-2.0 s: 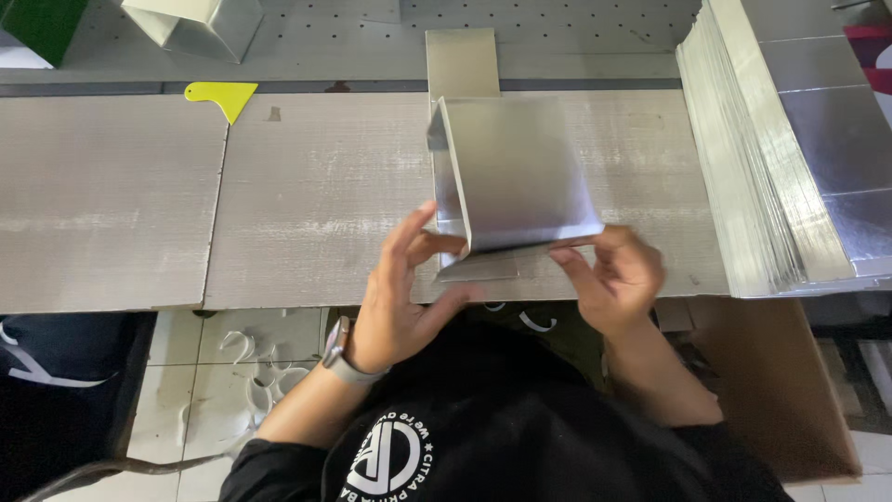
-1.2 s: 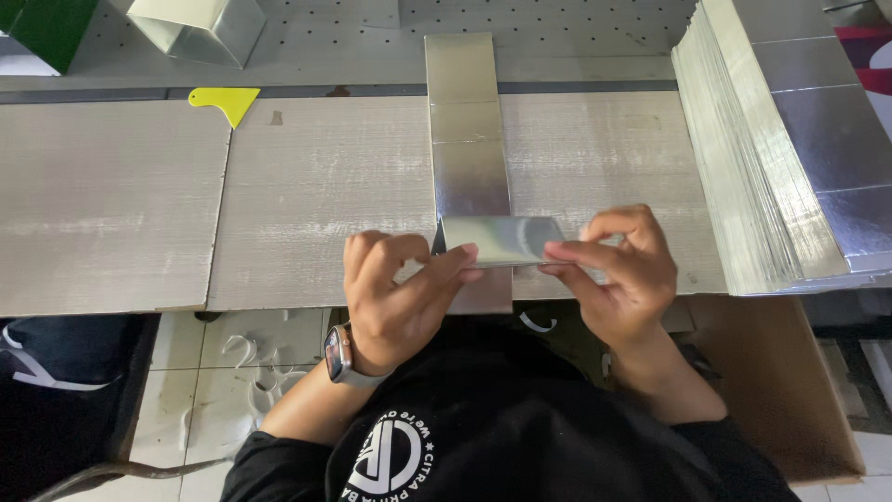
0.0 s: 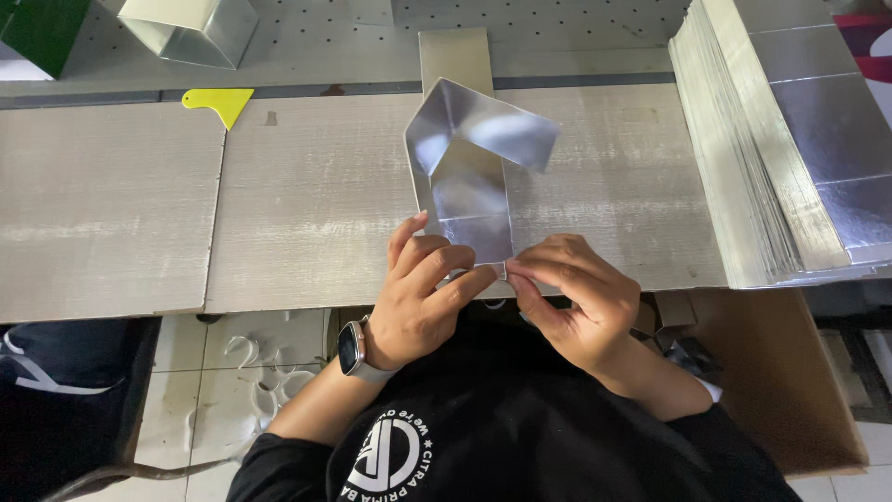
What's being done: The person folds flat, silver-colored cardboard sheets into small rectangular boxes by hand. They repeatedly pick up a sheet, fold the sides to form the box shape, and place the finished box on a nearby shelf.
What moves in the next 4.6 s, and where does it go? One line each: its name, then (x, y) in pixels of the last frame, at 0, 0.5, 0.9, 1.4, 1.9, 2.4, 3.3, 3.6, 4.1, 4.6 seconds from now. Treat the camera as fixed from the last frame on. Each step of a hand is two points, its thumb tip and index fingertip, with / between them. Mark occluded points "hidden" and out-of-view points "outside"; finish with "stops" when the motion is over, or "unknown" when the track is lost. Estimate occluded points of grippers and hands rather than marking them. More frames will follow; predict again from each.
silver cardboard box sheet: (453, 132) (438, 124) (427, 114) (420, 111) (402, 111) (413, 116) (487, 278) (501, 271) (495, 291) (495, 297)
left hand: (474, 272)/(496, 272) (474, 272)/(496, 281) (474, 275)/(496, 284) (474, 275)/(496, 282) (469, 268)/(495, 271) (471, 273)/(495, 279) (410, 383)/(371, 203) (487, 364)/(451, 192) (485, 379)/(475, 237) (488, 384)/(485, 246)
right hand: (511, 271)/(513, 267) (509, 273)/(505, 272) (509, 288)/(504, 268) (504, 279)/(496, 266) (499, 270)/(501, 262) (506, 267)/(509, 268) (582, 326)/(578, 198) (532, 379)/(543, 267) (506, 398)/(510, 285) (501, 396)/(505, 281)

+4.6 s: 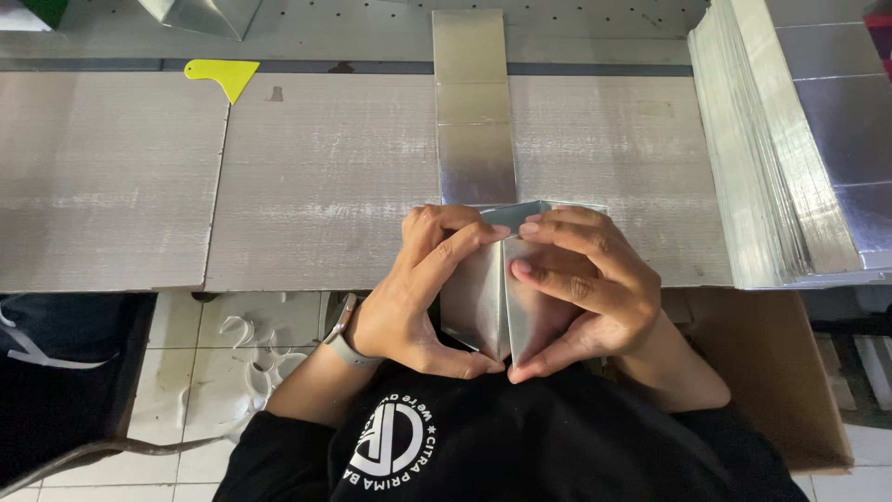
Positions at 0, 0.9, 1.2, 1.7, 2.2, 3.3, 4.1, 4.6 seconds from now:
silver cardboard box sheet: (509, 286) (508, 284) (509, 282) (509, 284) (513, 286) (528, 340) hidden hidden
left hand: (498, 373)/(501, 233) (507, 371)/(502, 222) (510, 369)/(500, 223) (516, 359)/(496, 226) (516, 368)/(492, 229) (490, 302)/(479, 299) (480, 266)/(470, 244) (482, 256)/(478, 243)
right hand: (510, 386)/(520, 270) (510, 379)/(520, 259) (513, 374)/(521, 256) (513, 370)/(513, 257) (518, 378)/(516, 256) (566, 307)/(564, 292) (755, 344)/(751, 308) (494, 260)/(503, 252)

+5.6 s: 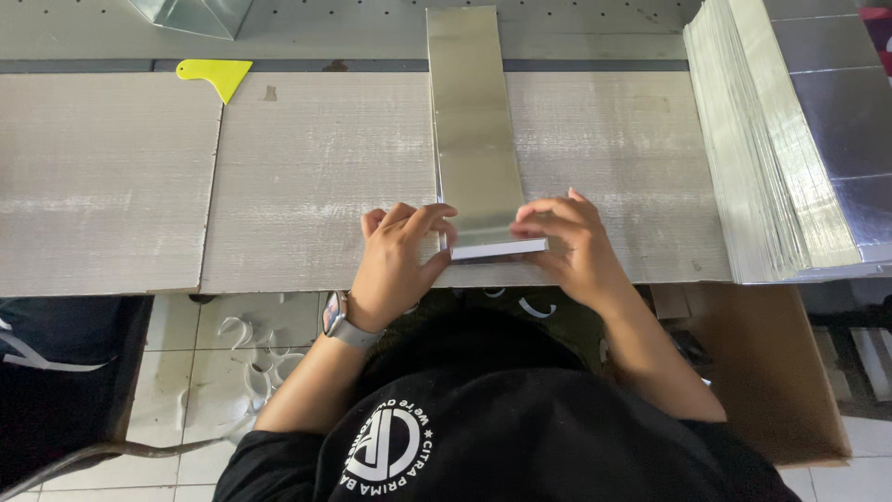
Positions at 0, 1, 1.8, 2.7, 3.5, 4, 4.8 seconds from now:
silver cardboard box sheet: (477, 146) (491, 224) (521, 163) (511, 220) (447, 117) (433, 132) (408, 132)
left hand: (456, 253)/(456, 216) (454, 268)/(455, 242) (489, 291)/(429, 181) (490, 242)/(477, 223) (481, 263)/(508, 257) (510, 283)/(521, 276) (496, 280)/(516, 282)
right hand: (511, 262)/(513, 230) (515, 263)/(509, 242) (557, 231)/(565, 210) (544, 224)/(556, 213) (559, 240)/(559, 238) (532, 271)/(527, 269) (542, 264)/(551, 270)

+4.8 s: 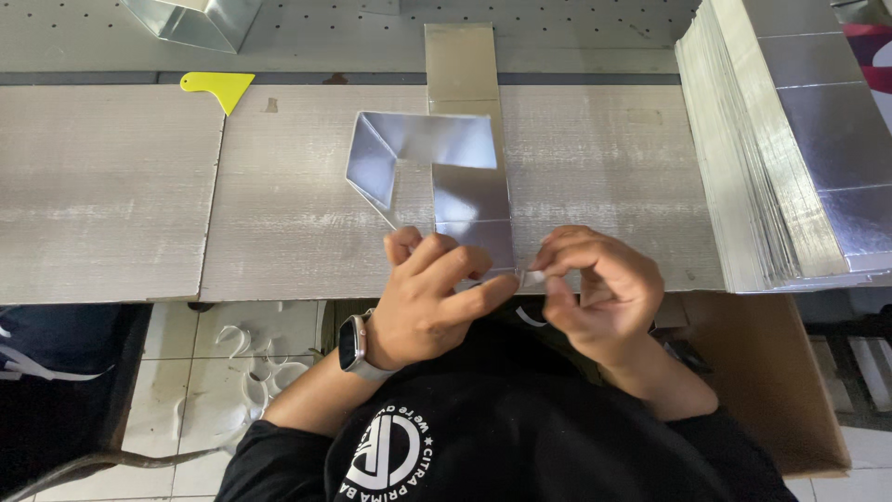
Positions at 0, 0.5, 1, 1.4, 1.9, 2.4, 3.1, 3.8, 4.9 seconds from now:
silver cardboard box sheet: (401, 146) (387, 211) (510, 272) (501, 305) (496, 310) (495, 305) (496, 299) (534, 314) (521, 319)
left hand: (490, 288)/(510, 290) (401, 348)/(255, 229) (482, 398)/(453, 213) (481, 406)/(480, 249) (483, 413)/(485, 256) (489, 402)/(486, 250) (499, 391)/(484, 241) (442, 285)/(478, 243) (489, 283)/(493, 274)
right hand: (535, 272)/(545, 278) (546, 300)/(531, 277) (534, 340)/(555, 198) (516, 405)/(517, 278) (516, 403)/(512, 282) (509, 389)/(507, 270) (504, 379)/(507, 263) (544, 291)/(542, 264) (544, 359)/(541, 247)

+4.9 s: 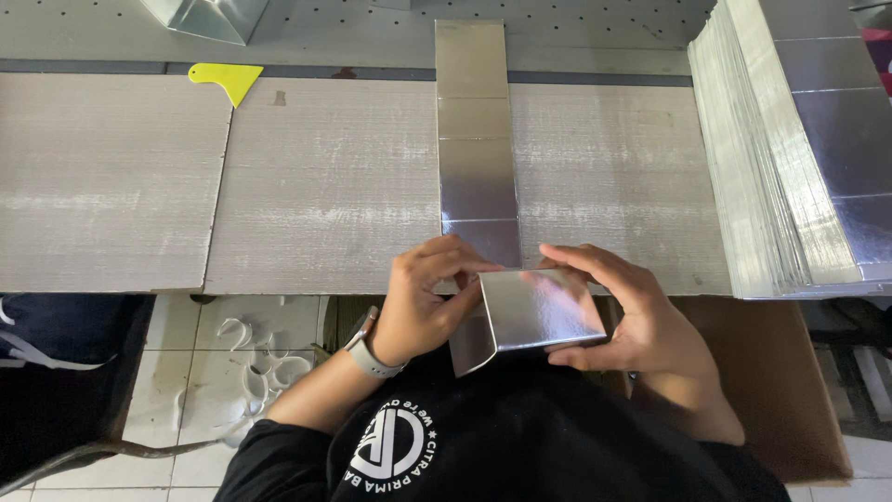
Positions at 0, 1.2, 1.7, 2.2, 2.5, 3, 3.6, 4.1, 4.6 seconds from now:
silver cardboard box sheet: (475, 142) (475, 142) (480, 131) (299, 54) (202, 13) outside outside outside outside
small stack of flat silver sheets: hidden (477, 142) (482, 135) (319, 71) (216, 31) outside outside outside outside
folded silver box: (206, 18) (206, 18) (206, 18) (206, 18) (206, 18) outside outside stops
left hand: (496, 281)/(500, 272) (478, 275)/(464, 190) (495, 275)/(479, 200) (454, 268)/(448, 221) (446, 255)/(436, 219) (448, 261)/(444, 229) (436, 303)/(455, 256) (507, 238)/(533, 190) (502, 250)/(523, 198)
right hand: (549, 359)/(549, 245) (557, 232)/(563, 179) (512, 201)/(506, 157) (381, 75)/(328, 41) (349, 47)/(274, 42) outside outside outside outside

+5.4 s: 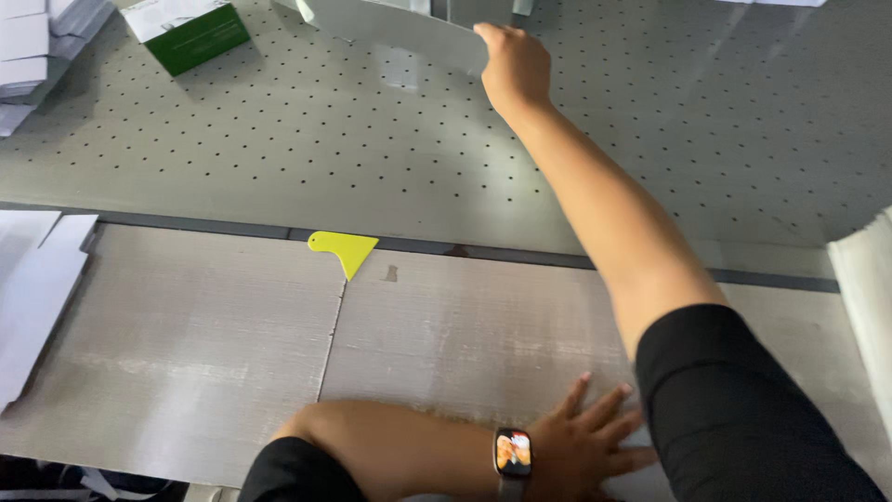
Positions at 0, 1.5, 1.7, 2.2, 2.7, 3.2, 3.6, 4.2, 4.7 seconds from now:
silver cardboard box sheet: (397, 31) (628, 357) (627, 360) (619, 394) (629, 430) (628, 467) (621, 419) (706, 465) outside
small stack of flat silver sheets: (397, 31) (780, 479) stops
left hand: outside/(654, 455) (614, 494)/(605, 484) (612, 490)/(607, 484) outside/(591, 501) outside outside/(584, 494) (597, 470)/(564, 463) outside outside
right hand: (511, 63)/(480, 25) (631, 495)/(640, 493) (625, 492)/(634, 440) outside/(648, 497) outside/(685, 427) outside (630, 467)/(664, 469) outside/(811, 499) outside

